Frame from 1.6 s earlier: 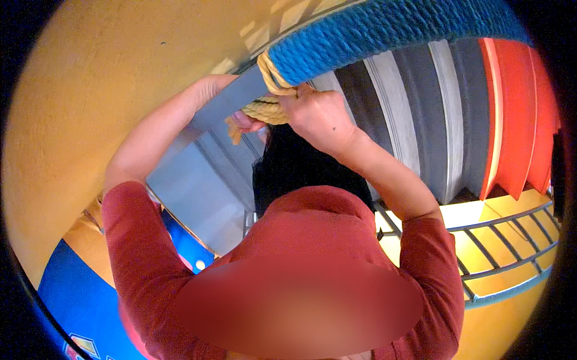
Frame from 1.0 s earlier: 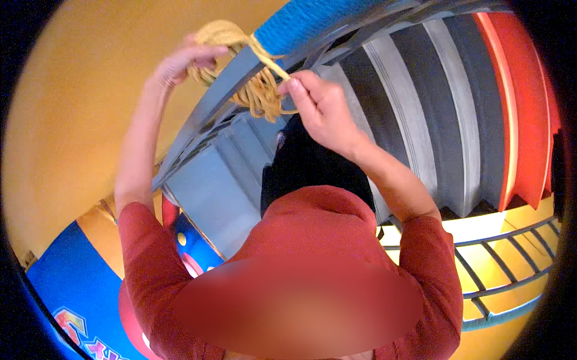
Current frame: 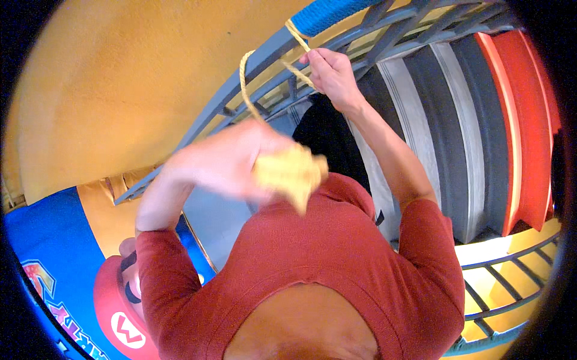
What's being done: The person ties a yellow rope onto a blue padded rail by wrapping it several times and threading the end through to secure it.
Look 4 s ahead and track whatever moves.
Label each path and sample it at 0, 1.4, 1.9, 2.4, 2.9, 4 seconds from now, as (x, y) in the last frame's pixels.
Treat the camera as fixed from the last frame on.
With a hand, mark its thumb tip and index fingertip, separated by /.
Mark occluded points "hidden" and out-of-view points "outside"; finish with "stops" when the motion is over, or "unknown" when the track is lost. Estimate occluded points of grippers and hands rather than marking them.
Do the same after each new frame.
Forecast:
coiled yellow rope: (287, 175) (299, 87) (300, 87) (302, 87) (285, 92) (95, 206)
left hand: (282, 196)/(302, 177) (222, 76)/(221, 69) (258, 98)/(263, 107) (276, 78)/(294, 80) (279, 86)/(287, 90) (27, 258)/(15, 203)
right hand: (311, 51)/(302, 62) (309, 82)/(310, 78) (310, 84)/(316, 79) (297, 82)/(299, 76) (286, 82)/(291, 80) (309, 49)/(304, 66)

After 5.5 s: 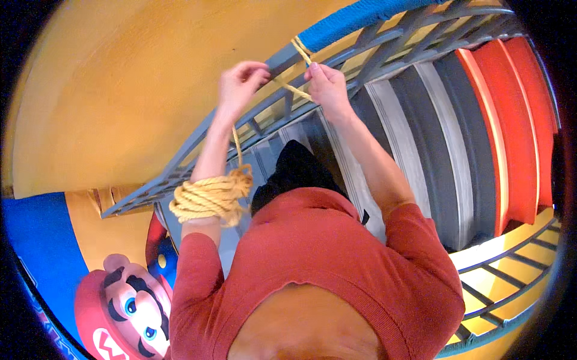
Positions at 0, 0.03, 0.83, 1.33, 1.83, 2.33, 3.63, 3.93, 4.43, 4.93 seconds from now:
coiled yellow rope: (209, 198) (209, 195) (244, 170) (290, 188) (292, 210) (315, 180) (270, 189) (272, 189) (306, 191) (323, 183)
left hand: (261, 71)/(264, 66) (271, 72)/(274, 69) (290, 54)/(295, 57) (286, 63)/(289, 65) (298, 49)/(306, 61) (279, 41)/(296, 48) (279, 40)/(296, 53) (279, 49)/(298, 60) (337, 62)/(331, 70) (311, 72)/(325, 78)
right hand: (313, 63)/(308, 77) (312, 63)/(307, 77) (303, 24)/(302, 25) (280, 67)/(283, 70) (290, 54)/(292, 60) (276, 54)/(287, 68) (314, 56)/(305, 61) (312, 72)/(307, 78) (304, 55)/(316, 65) (299, 53)/(314, 71)

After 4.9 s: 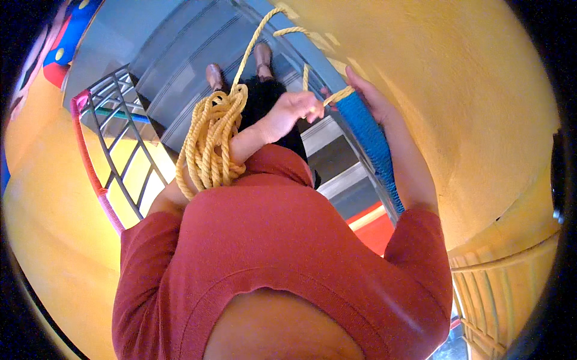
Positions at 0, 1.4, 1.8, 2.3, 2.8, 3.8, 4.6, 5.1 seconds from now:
coiled yellow rope: (211, 139) (255, 127) (239, 130) (240, 129) (239, 133) (244, 126) (251, 139) (234, 135)
left hand: (317, 101)/(312, 115) (334, 96)/(337, 88) (330, 95)/(337, 85) (326, 90)/(336, 85) (314, 85)/(326, 84) (319, 85)/(323, 83) (341, 82)/(352, 86) (347, 59)/(336, 41)
right hand: (346, 72)/(329, 86) (336, 79)/(334, 100) (342, 75)/(341, 78) (354, 86)/(356, 82) (358, 66)/(356, 68) (371, 66)/(365, 68) (375, 60)/(366, 60) (353, 50)/(346, 52)

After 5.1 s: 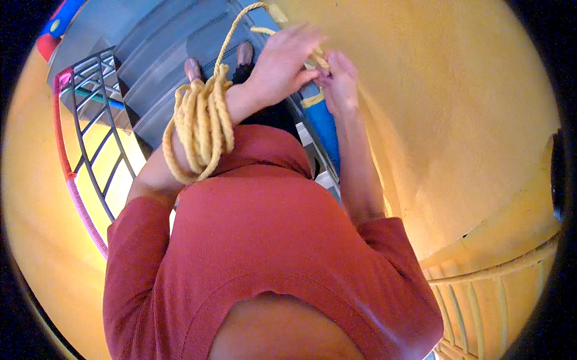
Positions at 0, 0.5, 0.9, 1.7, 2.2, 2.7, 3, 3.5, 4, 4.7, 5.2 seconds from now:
coiled yellow rope: (200, 126) (156, 111) (155, 135) (208, 118) (240, 109) (217, 117) (218, 115) (239, 120) (246, 123) (236, 126) (245, 136)
left hand: (324, 61)/(315, 41) (304, 88)/(291, 97) (270, 124)/(258, 123) (281, 110)/(278, 108) (304, 105)/(312, 100) (303, 96)/(312, 92) (302, 86)/(317, 85) (307, 93)/(315, 90) (306, 89)/(312, 85) (313, 77)/(328, 84) (305, 72)/(319, 74)
right hand: (332, 53)/(324, 55) (333, 58)/(324, 54) (317, 81)/(313, 86) (319, 84)/(312, 97) (318, 98)/(308, 106) (326, 84)/(315, 86) (332, 90)/(323, 91) (334, 88)/(327, 86) (345, 79)/(348, 84) (344, 59)/(333, 65) (342, 52)/(331, 56)

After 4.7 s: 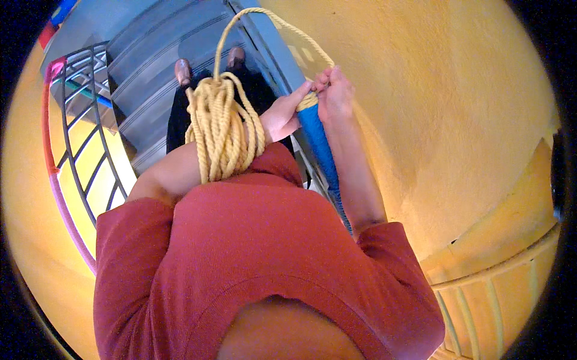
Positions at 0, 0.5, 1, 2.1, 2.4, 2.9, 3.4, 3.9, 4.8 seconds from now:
coiled yellow rope: (224, 128) (232, 139) (248, 121) (224, 123) (204, 126) (211, 125) (246, 118) (247, 112) (217, 109)
left hand: (305, 82)/(320, 90) (298, 76)/(312, 79) (303, 63)/(307, 69) (261, 55)/(294, 73) (261, 56)/(273, 61) (265, 82)/(267, 86) (293, 92)/(293, 92) (303, 86)/(307, 89) (280, 84)/(293, 83)
right hand: (338, 65)/(326, 72) (336, 58)/(326, 62) (329, 55)/(317, 62) (291, 69)/(289, 77) (279, 81)/(281, 84) (321, 71)/(315, 78) (309, 92)/(301, 101) (303, 91)/(293, 100) (306, 79)/(303, 85)

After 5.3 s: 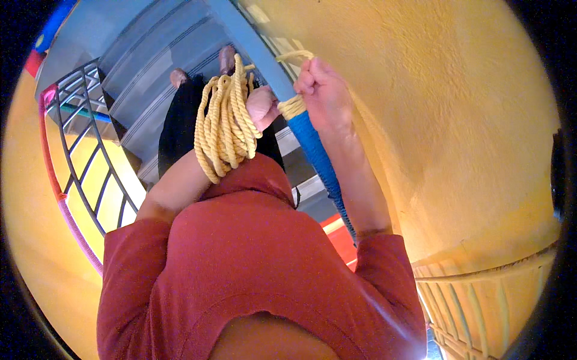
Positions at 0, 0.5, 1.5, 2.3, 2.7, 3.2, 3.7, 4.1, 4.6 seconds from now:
coiled yellow rope: (225, 124) (203, 147) (176, 143) (170, 189) (151, 168) (142, 141) (137, 133) (112, 106) (111, 122)
left hand: (285, 88)/(292, 88) (280, 105)/(283, 99) (228, 57)/(253, 62) (226, 112)/(237, 134) (213, 88)/(222, 110) (224, 87)/(228, 110) (220, 96)/(239, 73) (141, 125)/(140, 137) (119, 113)/(123, 128)
right hand: (315, 58)/(305, 68) (289, 68)/(280, 77) (237, 113)/(243, 116) (252, 132)/(251, 127) (291, 78)/(297, 79) (277, 89)/(290, 74) (278, 97)/(296, 85) (279, 96)/(301, 88) (275, 96)/(299, 91)

